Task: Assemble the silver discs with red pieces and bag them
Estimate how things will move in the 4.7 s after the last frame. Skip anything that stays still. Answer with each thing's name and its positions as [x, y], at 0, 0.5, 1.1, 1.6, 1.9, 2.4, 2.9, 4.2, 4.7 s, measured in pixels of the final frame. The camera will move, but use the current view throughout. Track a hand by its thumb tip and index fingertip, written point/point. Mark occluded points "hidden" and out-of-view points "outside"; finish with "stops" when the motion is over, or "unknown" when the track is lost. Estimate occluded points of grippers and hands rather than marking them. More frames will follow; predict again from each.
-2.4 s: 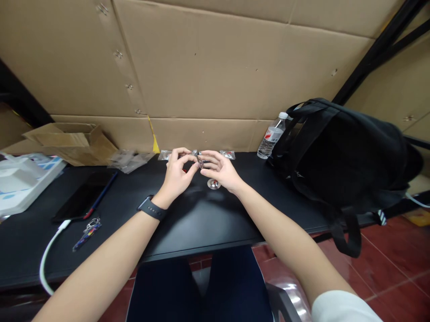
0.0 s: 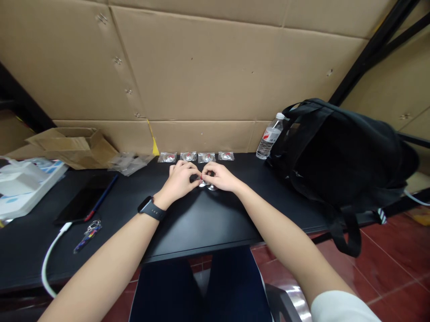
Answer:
silver disc: [202, 183] [199, 185] [197, 175] [200, 169] [200, 172] [200, 174] [200, 174] [202, 173] [203, 171]
silver disc with red piece: [212, 187] [212, 185] [205, 169] [203, 168] [202, 172] [202, 174] [200, 174] [203, 173] [204, 171]
small red piece: [201, 177] [198, 182] [193, 172] [196, 168] [197, 169] [196, 168] [196, 169] [198, 172] [199, 171]
left hand: [201, 181]/[201, 178] [198, 181]/[199, 184] [194, 174]/[195, 176] [200, 169]/[198, 169] [199, 170]/[198, 169] [199, 171]/[199, 167] [198, 172]/[199, 170] [160, 169]/[156, 165] [157, 158]/[154, 149]
right hand: [202, 178]/[203, 180] [216, 185]/[211, 186] [209, 169]/[208, 171] [203, 170]/[205, 168] [201, 172]/[198, 163] stops

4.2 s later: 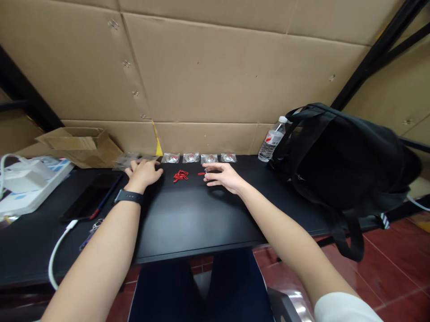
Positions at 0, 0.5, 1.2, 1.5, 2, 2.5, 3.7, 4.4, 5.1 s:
silver disc: [205, 174] [207, 172] [228, 160] [228, 160] [226, 161] [222, 180] [216, 184] stops
silver disc with red piece: [206, 174] [208, 172] [231, 160] [230, 160] [228, 161] [224, 178] [217, 183] stops
left hand: [163, 170]/[160, 166] [161, 159]/[158, 150] [206, 187]/[208, 186] [209, 190]/[209, 189] [209, 189]/[211, 182] [207, 199]/[212, 192] [203, 202]/[212, 198] stops
right hand: [205, 177]/[202, 166] [206, 175]/[204, 165] [218, 162]/[218, 152] [218, 163]/[218, 153] [217, 164]/[216, 155] [225, 189]/[217, 182] [215, 194]/[213, 189] [217, 192]/[213, 186] [214, 196]/[215, 190]

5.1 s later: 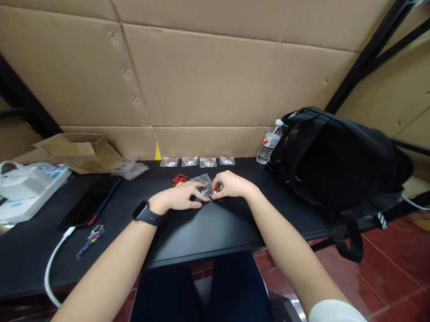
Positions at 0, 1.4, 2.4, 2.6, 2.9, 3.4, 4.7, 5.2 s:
small clear plastic bag: [204, 186] [204, 187] [204, 178] [203, 179] [203, 179] [203, 178] [204, 169] [203, 169]
left hand: [200, 206]/[210, 201] [192, 190]/[204, 190] [198, 180]/[196, 176] [197, 180]/[194, 174] [197, 182]/[197, 179] [201, 186]/[202, 179] [197, 170]/[199, 169] [196, 170]/[196, 168]
right hand: [214, 199]/[214, 193] [213, 177]/[206, 178] [215, 177]/[211, 177] [215, 178]/[208, 179] [211, 185]/[206, 179] [208, 180]/[205, 178] [208, 170]/[208, 165] [207, 172]/[208, 166]

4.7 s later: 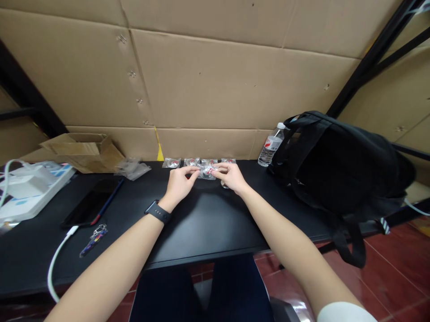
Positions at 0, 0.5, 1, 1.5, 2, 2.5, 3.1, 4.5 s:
small clear plastic bag: [207, 171] [203, 171] [183, 167] [187, 171] stops
small red piece: hidden hidden hidden hidden hidden [185, 185] [189, 185] [204, 185]
left hand: [199, 172]/[201, 170] [199, 172]/[199, 170] [177, 169]/[174, 167] [180, 171]/[176, 167] [184, 172]/[184, 172] [187, 183]/[188, 180] [190, 181]/[187, 184] [205, 186]/[207, 185]
right hand: [211, 172]/[211, 167] [210, 173]/[210, 168] [212, 174]/[210, 169] [213, 182]/[210, 175] [222, 187]/[218, 178] [223, 187]/[219, 181] [221, 185]/[218, 179] [212, 189]/[209, 182]

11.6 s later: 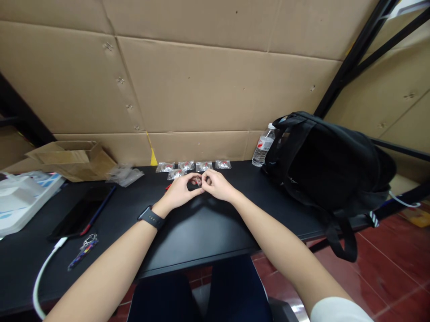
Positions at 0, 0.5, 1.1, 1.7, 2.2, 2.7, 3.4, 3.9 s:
silver disc: [197, 182] [195, 183] [198, 189] [200, 199] stops
small red piece: [200, 182] [202, 180] [200, 188] [201, 195] stops
left hand: [205, 189]/[204, 179] [203, 191]/[202, 180] [203, 192]/[204, 190] [204, 197]/[204, 198] [191, 188]/[193, 181] [186, 188]/[188, 180] [179, 186]/[183, 188] [181, 182]/[186, 183]
right hand: [203, 185]/[204, 184] [207, 182]/[208, 182] [202, 189]/[205, 189] [201, 185]/[200, 180] [209, 189]/[204, 180] [217, 188]/[213, 183] stops

